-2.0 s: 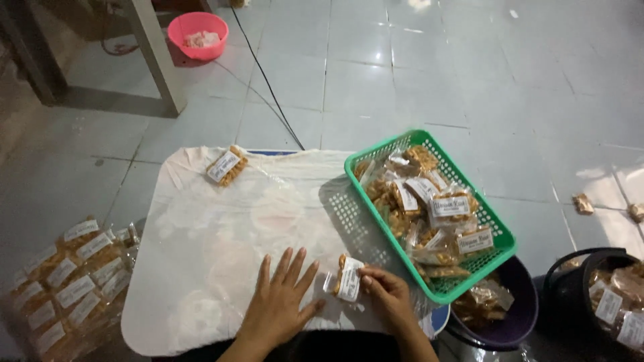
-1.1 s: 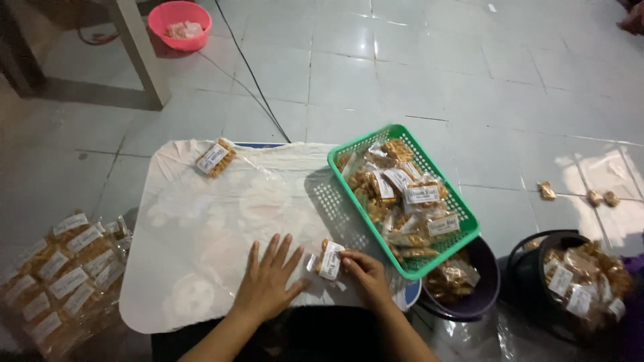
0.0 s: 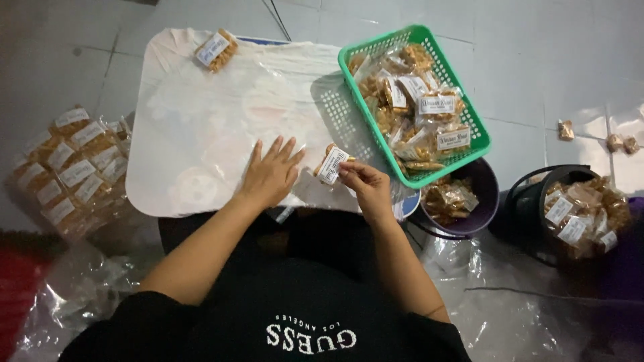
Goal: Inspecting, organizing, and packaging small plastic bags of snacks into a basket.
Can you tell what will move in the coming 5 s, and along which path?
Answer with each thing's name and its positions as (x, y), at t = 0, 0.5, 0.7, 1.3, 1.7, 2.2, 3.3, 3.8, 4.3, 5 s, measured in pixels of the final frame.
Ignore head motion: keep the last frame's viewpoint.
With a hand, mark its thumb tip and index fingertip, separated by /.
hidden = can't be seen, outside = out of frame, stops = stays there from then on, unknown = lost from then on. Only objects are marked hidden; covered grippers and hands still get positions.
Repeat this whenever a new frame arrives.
small labeled snack packet: (332, 165) hidden hidden hidden (202, 109) hidden (189, 80) stops
small labeled snack packet: (414, 88) (414, 88) (414, 88) (414, 88) (414, 88) (414, 88) (414, 88) (414, 88) (412, 93) (400, 85)
left hand: (295, 169)/(304, 152) (296, 161)/(307, 142) (297, 160)/(308, 140) (299, 156)/(310, 138) (300, 155)/(308, 134) (226, 108)/(210, 85) (225, 118)/(199, 88) (223, 121)/(195, 90) (251, 132)/(228, 104) (280, 134)/(257, 99)
right hand: (340, 172)/(343, 163) (304, 178)/(304, 164) (305, 184)/(301, 165) (289, 186)/(281, 169) (224, 153)/(214, 126) (217, 129)/(203, 107) (274, 155)/(265, 129) (386, 164)/(378, 154) (411, 106)/(424, 81) (391, 97)/(408, 80)

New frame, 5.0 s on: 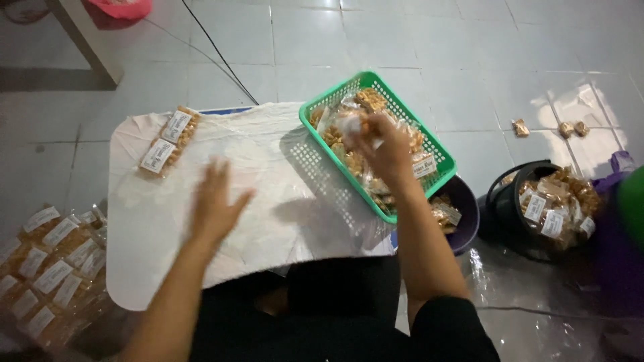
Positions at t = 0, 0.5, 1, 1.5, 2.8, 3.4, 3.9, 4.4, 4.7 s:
small labeled snack packet: (357, 128) (302, 186) (306, 215) (323, 184) hidden hidden hidden hidden hidden
small labeled snack packet: (388, 142) (388, 142) (388, 142) (388, 142) (360, 175) (302, 223) (292, 233) (289, 222) (297, 231)
left hand: (255, 192)/(228, 162) (294, 184)/(288, 172) (308, 198)/(295, 198) (272, 192)/(280, 190) (312, 215)/(299, 186) (296, 226)/(294, 212) (291, 221)/(288, 223) (285, 212)/(282, 211) (296, 222)/(292, 220)
right hand: (351, 139)/(363, 122) (312, 202)/(321, 167) (313, 210)/(320, 187) (339, 184)/(350, 164) (370, 184)/(379, 173) (318, 219)/(317, 206) (304, 225)/(307, 210) (319, 212)/(348, 152) (308, 237)/(311, 197)

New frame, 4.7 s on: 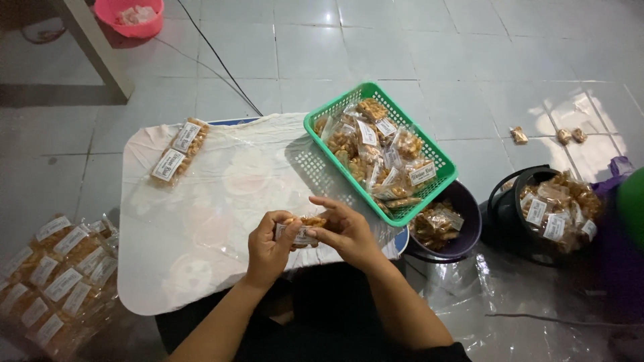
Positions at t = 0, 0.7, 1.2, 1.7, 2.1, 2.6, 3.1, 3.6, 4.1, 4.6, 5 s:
small labeled snack packet: (299, 231) (301, 235) (305, 235) (305, 236) (305, 236) (398, 163) (386, 170) (374, 177) stops
small labeled snack packet: hidden hidden hidden hidden hidden hidden (370, 152) (377, 145) (350, 182) (315, 211) (314, 212)
left hand: (298, 222)/(295, 220) (296, 224)/(295, 224) (296, 224)/(298, 225) (296, 225)/(298, 226) (293, 223)/(296, 224) (286, 237)/(268, 210) (286, 235)/(270, 207) (286, 236)/(269, 208) (330, 214)/(320, 178) (314, 188)/(313, 194) (317, 203)/(313, 199)
right hand: (310, 236)/(313, 197) (312, 239)/(313, 205) (316, 240)/(315, 206) (316, 241)/(315, 207) (318, 239)/(316, 206) (407, 167)/(416, 150) (367, 160)/(375, 137) (389, 130)/(388, 128) (370, 147)/(370, 146) (315, 204)/(313, 176) (317, 193)/(307, 182)

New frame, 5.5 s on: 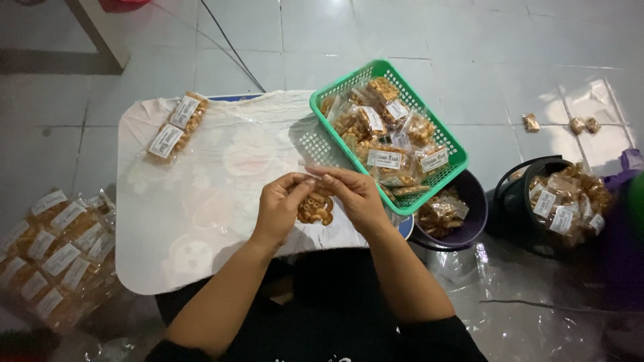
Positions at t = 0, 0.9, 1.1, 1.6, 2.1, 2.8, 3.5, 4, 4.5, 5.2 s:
small labeled snack packet: (315, 204) (306, 215) (295, 213) (310, 194) (294, 191) (316, 210) (308, 226) (306, 235) (306, 238) (300, 204)
left hand: (313, 183)/(316, 184) (304, 195)/(293, 166) (299, 194)/(286, 168) (309, 200)/(308, 186) (292, 198)/(289, 182) (316, 216)/(312, 202) (307, 203)/(302, 213) (315, 216)/(304, 220) (314, 218)/(305, 214) (300, 211)/(295, 199)
right hand: (324, 178)/(315, 169) (328, 214)/(306, 203) (310, 221)/(302, 214) (321, 191)/(323, 171) (415, 87)/(449, 24) (324, 220)/(321, 189) (312, 224)/(311, 198) (306, 235)/(303, 203) (306, 236)/(304, 206) (361, 186)/(395, 121)

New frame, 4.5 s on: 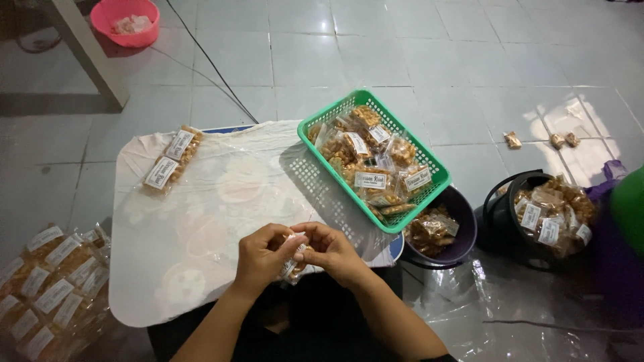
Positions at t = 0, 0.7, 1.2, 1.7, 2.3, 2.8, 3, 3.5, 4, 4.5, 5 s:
small labeled snack packet: (294, 258) (289, 227) (286, 198) (288, 230) (302, 234) (308, 232) (305, 232) (273, 232) (221, 224) (162, 215) (141, 205)
left hand: (301, 239)/(292, 235) (288, 233)/(283, 222) (292, 204)/(278, 195) (296, 244)/(285, 205) (292, 240)/(278, 214) (274, 239)/(272, 219) (270, 235)/(271, 217) (266, 232)/(270, 211) (266, 227)/(269, 208) (263, 227)/(267, 209) (261, 225)/(267, 203)
right hand: (294, 257)/(292, 228) (338, 205)/(364, 146) (320, 190)/(321, 165) (296, 235)/(296, 218) (312, 236)/(319, 216) (315, 232)/(327, 218) (314, 229)/(325, 217) (283, 231)/(289, 215) (269, 244)/(261, 234) (204, 241)/(182, 225) (190, 224)/(164, 219)

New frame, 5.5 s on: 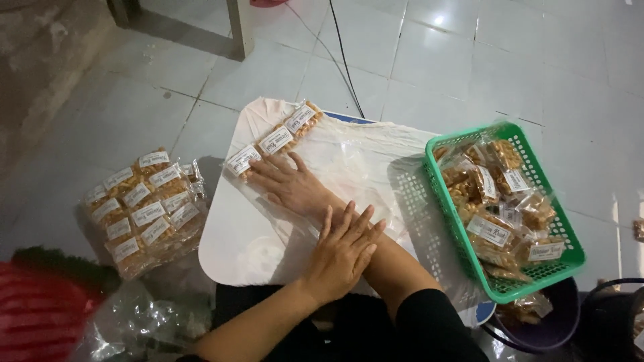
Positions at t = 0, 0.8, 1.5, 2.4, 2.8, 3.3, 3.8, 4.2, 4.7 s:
small labeled snack packet: (243, 161) (249, 155) (253, 173) stops
small labeled snack packet: (484, 183) (484, 183) (484, 183) (488, 186) (485, 203) (451, 230) (427, 236) (420, 257) (416, 242)
left hand: (373, 249)/(384, 220) (285, 169)/(279, 146) (305, 192)/(292, 160) (365, 242)/(349, 204) (432, 258)/(420, 205) (441, 250)/(428, 206) (424, 250)/(410, 209) (416, 267)/(412, 247) (405, 268)/(394, 237)
right hand: (267, 196)/(250, 174) (269, 202)/(268, 187) (427, 308)/(414, 285) (490, 207)/(503, 196) (501, 230)/(504, 221) (452, 258)/(456, 253) (440, 257)/(470, 227) (439, 261)/(462, 229) (430, 254)/(435, 243)

